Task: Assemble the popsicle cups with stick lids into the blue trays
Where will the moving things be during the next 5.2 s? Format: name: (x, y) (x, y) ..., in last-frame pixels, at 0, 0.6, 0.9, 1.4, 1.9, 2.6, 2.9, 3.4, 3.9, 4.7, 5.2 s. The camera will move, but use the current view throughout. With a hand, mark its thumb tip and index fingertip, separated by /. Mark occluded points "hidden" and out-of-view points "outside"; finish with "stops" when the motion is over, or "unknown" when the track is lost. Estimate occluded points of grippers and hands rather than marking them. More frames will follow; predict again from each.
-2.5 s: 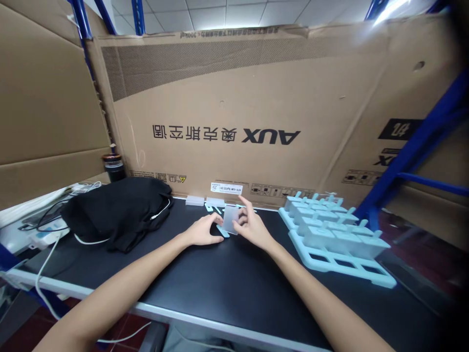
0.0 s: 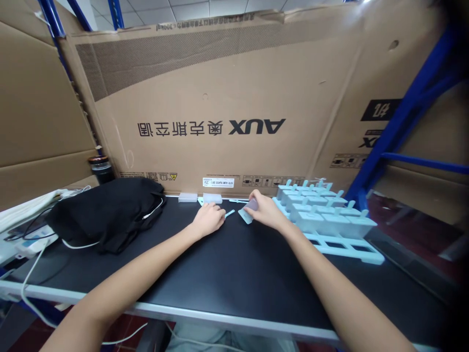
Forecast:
translucent popsicle cup: (250, 209) (245, 213) (238, 219) (225, 225) (220, 231) (224, 222) (223, 222) (224, 220) (225, 221) (374, 246) (368, 242)
blue popsicle lid: (245, 217) (236, 217) (226, 220) (222, 213) (218, 216) (224, 214) (224, 214) (224, 215) (224, 216) (384, 234) (373, 233)
blue popsicle stick: (229, 213) (226, 217) (224, 217) (220, 206) (216, 208) (225, 207) (226, 208) (225, 209) (226, 210) (397, 225) (381, 224)
left hand: (224, 218)/(223, 220) (221, 219)/(219, 219) (226, 218)/(220, 216) (221, 210)/(217, 197) (227, 222)/(224, 201) (221, 225)/(223, 212) (221, 224)/(223, 212) (224, 225)/(225, 213) (225, 225)/(225, 213) (233, 236)/(238, 223) (233, 235)/(237, 224)
right hand: (246, 208)/(250, 201) (241, 210)/(247, 205) (230, 216)/(244, 211) (223, 216)/(222, 203) (221, 219)/(223, 213) (221, 221)/(228, 214) (221, 220)/(230, 215) (220, 218)/(227, 212) (221, 220)/(225, 213) (361, 237)/(392, 225) (350, 237)/(376, 228)

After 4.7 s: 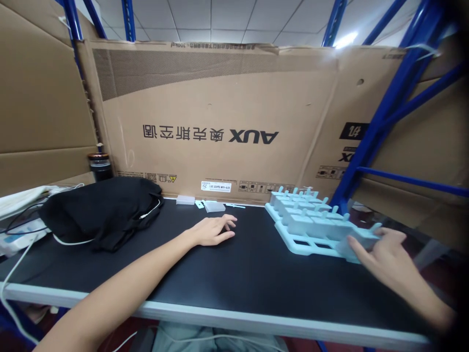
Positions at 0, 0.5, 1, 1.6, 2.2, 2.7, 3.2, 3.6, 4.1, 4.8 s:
translucent popsicle cup: (215, 206) (215, 206) (215, 206) (220, 216) (219, 217) (218, 216) (220, 218) stops
translucent popsicle cup: (185, 200) (185, 200) (187, 201) (195, 199) (192, 202) stops
blue popsicle lid: (199, 204) (199, 204) (199, 204) (199, 204) (199, 204) (205, 210) (211, 216) (209, 217) (214, 213) (214, 216)
blue popsicle stick: (375, 227) (362, 227) stops
left hand: (233, 236)/(237, 224) (233, 234)/(236, 225) (188, 206)/(184, 201) (196, 204)/(190, 195) (199, 213)/(206, 207) (205, 216)/(212, 210) (211, 226)/(208, 224) (213, 223)/(209, 216) (217, 216)/(219, 210) (218, 218)/(213, 214)
right hand: (347, 238)/(372, 229) (337, 239)/(358, 232) (330, 225)/(344, 223) (218, 222)/(219, 213) (217, 222)/(216, 211) (216, 222)/(216, 213) (218, 223)/(217, 214) (220, 222)/(220, 214) (219, 218)/(219, 213) (219, 223)/(217, 213)

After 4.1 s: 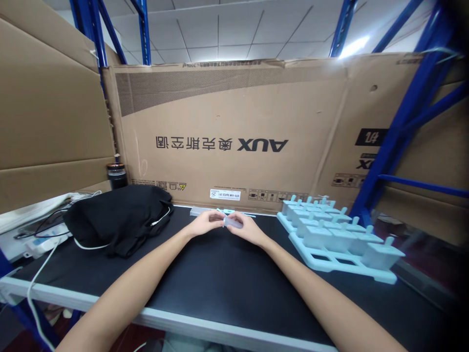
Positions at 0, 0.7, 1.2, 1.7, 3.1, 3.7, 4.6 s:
translucent popsicle cup: (233, 223) (233, 226) (232, 226) (231, 227) (226, 231) (229, 220) (228, 224)
blue popsicle lid: (224, 221) (224, 225) (224, 226) (223, 227) (224, 230) (231, 215) (235, 211)
left hand: (226, 224)/(228, 218) (227, 226)/(223, 222) (226, 226)/(221, 220) (225, 232)/(222, 224) (210, 218)/(201, 214) (214, 212)/(214, 205) (226, 233)/(233, 219)
right hand: (229, 227)/(229, 221) (229, 232)/(227, 221) (224, 231)/(221, 220) (223, 235)/(224, 226) (219, 239)/(221, 225) (223, 221)/(227, 213) (249, 222)/(245, 219)

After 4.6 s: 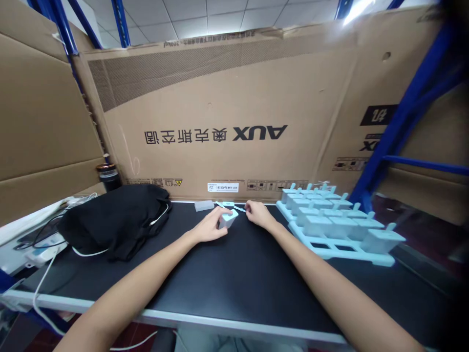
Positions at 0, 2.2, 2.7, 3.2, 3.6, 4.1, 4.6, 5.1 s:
translucent popsicle cup: (226, 221) (215, 224) (217, 225) (222, 227) (224, 227) (310, 223) (352, 244) (358, 246)
blue popsicle lid: (230, 215) (219, 216) (221, 219) (226, 217) (226, 219) (313, 214) (356, 231) (357, 233)
blue popsicle stick: (241, 209) (221, 210) (223, 214) (227, 211) (228, 213) (286, 216) (366, 220) (368, 221)
left hand: (225, 230)/(232, 215) (223, 216)/(222, 214) (223, 216)/(220, 216) (226, 221)/(221, 217) (228, 236)/(226, 219) (208, 215)/(207, 206) (205, 215)/(201, 210) (206, 215)/(201, 210)

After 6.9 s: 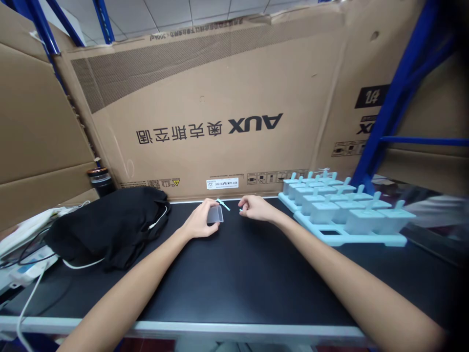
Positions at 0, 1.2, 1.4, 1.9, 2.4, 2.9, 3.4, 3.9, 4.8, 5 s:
translucent popsicle cup: (214, 214) (217, 215) (216, 216) (213, 213) (214, 211) (216, 216) (220, 214) (222, 214) (351, 227) (338, 226)
blue popsicle lid: (241, 209) (222, 214) (221, 215) (219, 211) (217, 210) (220, 215) (224, 207) (223, 206) (355, 214) (345, 212)
blue popsicle stick: (224, 204) (224, 204) (224, 204) (224, 204) (230, 207) (235, 198) (237, 194) (227, 198) hidden hidden
left hand: (217, 223)/(220, 207) (222, 218)/(227, 212) (224, 220)/(226, 213) (222, 216)/(223, 210) (222, 215)/(221, 211) (222, 219)/(223, 212) (228, 222)/(223, 200) (227, 220)/(220, 207) (230, 224)/(230, 224) (230, 224)/(229, 225)
right hand: (241, 213)/(239, 208) (225, 209)/(223, 206) (224, 210)/(224, 208) (225, 208)/(221, 209) (231, 214)/(231, 214) (235, 206)/(235, 209) (228, 200)/(230, 198) (223, 213)/(223, 205) (340, 222)/(354, 204) (331, 220)/(349, 207)

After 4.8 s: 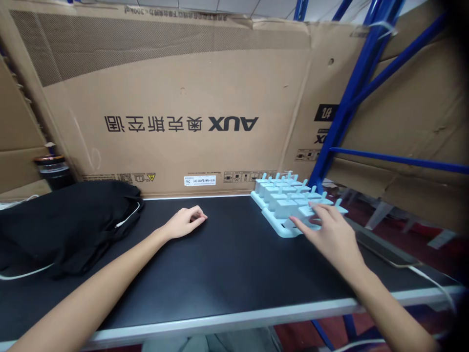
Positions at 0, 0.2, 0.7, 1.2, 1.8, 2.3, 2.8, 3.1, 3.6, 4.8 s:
translucent popsicle cup: (338, 215) (335, 216) (328, 219) (321, 222) (259, 223) (261, 222) (239, 209) (233, 202) (236, 202) hidden
translucent popsicle cup: (303, 221) (295, 221) (291, 219) (274, 227) (213, 230) (215, 230) (203, 213) (200, 209) (202, 207) (246, 196)
blue popsicle lid: hidden hidden hidden (321, 216) (259, 215) (260, 214) (240, 201) (234, 195) (237, 195) hidden
blue popsicle lid: (308, 210) (300, 209) (292, 210) (272, 216) (212, 220) (213, 220) (203, 205) (200, 201) (202, 199) (248, 190)
blue popsicle stick: (339, 202) (339, 202) (339, 202) (321, 208) (261, 207) (260, 206) (241, 195) (234, 189) (237, 188) hidden
blue popsicle tray: (298, 218) (298, 218) (296, 219) (285, 224) (234, 226) (234, 225) (220, 212) (214, 207) (218, 207) (257, 196)
blue popsicle tray: (280, 193) (280, 193) (280, 193) (280, 193) (280, 193) (280, 193) (281, 196) (281, 195) (294, 236) (284, 219)
left hand: (204, 220)/(205, 220) (204, 221)/(204, 221) (204, 221)/(203, 222) (206, 225)/(208, 219) (204, 220)/(202, 217) (205, 228)/(210, 220) (194, 211)/(198, 210) (190, 208)/(192, 208) (197, 224)/(196, 212) (212, 228)/(216, 223)
right hand: (296, 217)/(307, 202) (290, 215)/(304, 204) (287, 217)/(303, 209) (268, 228)/(279, 215) (214, 232)/(216, 213) (217, 235)/(219, 213) (289, 205)/(292, 204) (287, 205)/(292, 201) (318, 246)/(336, 247) (296, 234)/(295, 226)

